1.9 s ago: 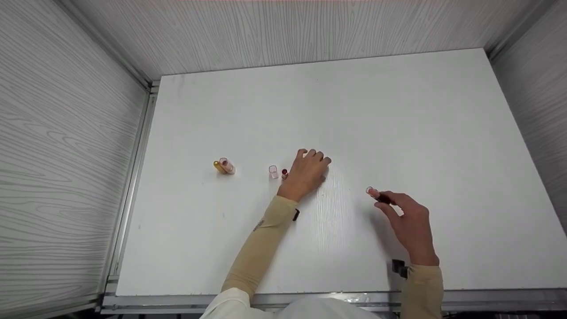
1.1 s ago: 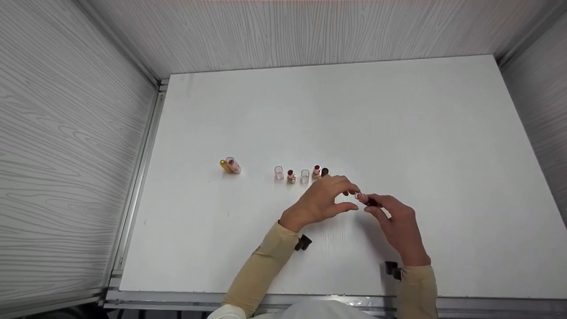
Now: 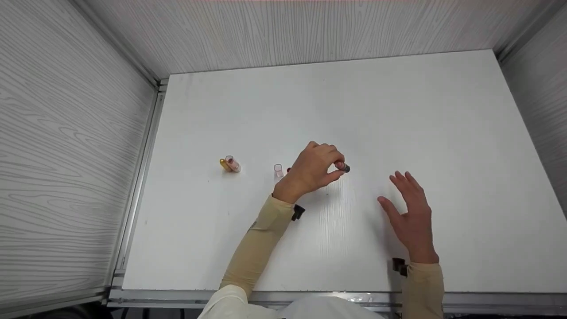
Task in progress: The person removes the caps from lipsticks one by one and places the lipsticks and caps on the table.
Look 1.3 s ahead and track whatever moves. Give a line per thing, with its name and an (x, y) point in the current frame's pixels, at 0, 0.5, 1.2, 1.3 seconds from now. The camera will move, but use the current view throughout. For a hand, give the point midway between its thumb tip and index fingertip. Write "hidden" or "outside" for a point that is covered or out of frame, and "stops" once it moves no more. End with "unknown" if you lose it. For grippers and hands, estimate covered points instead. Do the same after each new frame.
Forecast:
left hand: (338, 164) (332, 159) (320, 152) (313, 149)

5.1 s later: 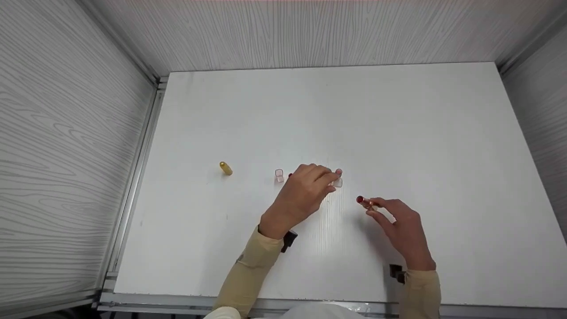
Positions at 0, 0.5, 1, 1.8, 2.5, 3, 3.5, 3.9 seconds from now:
red lipstick in rose-gold tube: (366, 204) (371, 203) (372, 202) (374, 201) (367, 201) (370, 194) (371, 173) hidden
clear pink lipstick cap: (338, 183) (348, 174) hidden hidden hidden hidden hidden hidden
left hand: (333, 177) (344, 168) (348, 166) (349, 170) (362, 193) (365, 189) (366, 165) (365, 165)
right hand: (366, 204) (371, 202) (371, 202) (373, 202) (367, 202) (371, 197) (382, 189) (383, 190)

